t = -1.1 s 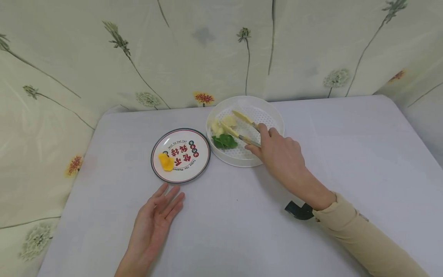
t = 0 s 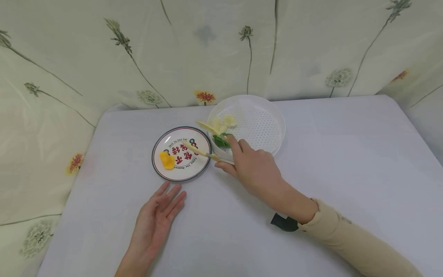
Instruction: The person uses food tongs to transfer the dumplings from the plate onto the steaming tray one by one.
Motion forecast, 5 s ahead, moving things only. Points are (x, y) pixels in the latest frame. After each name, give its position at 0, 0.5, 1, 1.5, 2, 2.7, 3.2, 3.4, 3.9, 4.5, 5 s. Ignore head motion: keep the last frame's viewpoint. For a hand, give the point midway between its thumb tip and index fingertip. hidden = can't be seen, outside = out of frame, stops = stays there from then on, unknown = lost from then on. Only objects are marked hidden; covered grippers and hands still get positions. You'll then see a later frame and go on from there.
yellow-tipped metal food tongs: (211, 146) (188, 160) (187, 166) (188, 166) (188, 166) (197, 154) (213, 145) (220, 141) (248, 133) (255, 138) (255, 138)
orange dumpling: (167, 161) (167, 161) (167, 161) (170, 159) (171, 159) (180, 144) (194, 134) (202, 129) (228, 120) (237, 125) (237, 129)
right hand: (232, 153) (210, 167) (207, 172) (207, 172) (207, 172) (217, 161) (232, 153) (239, 149) (264, 144) (271, 148) (272, 149)

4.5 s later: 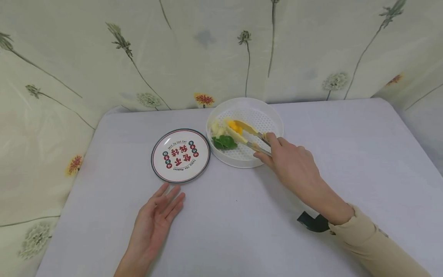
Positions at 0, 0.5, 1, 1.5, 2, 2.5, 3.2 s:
yellow-tipped metal food tongs: (253, 140) (253, 140) (255, 138) (243, 143) (226, 150) (206, 165) (202, 167)
right hand: (269, 150) (269, 150) (270, 148) (262, 151) (247, 159) (227, 174) (222, 179)

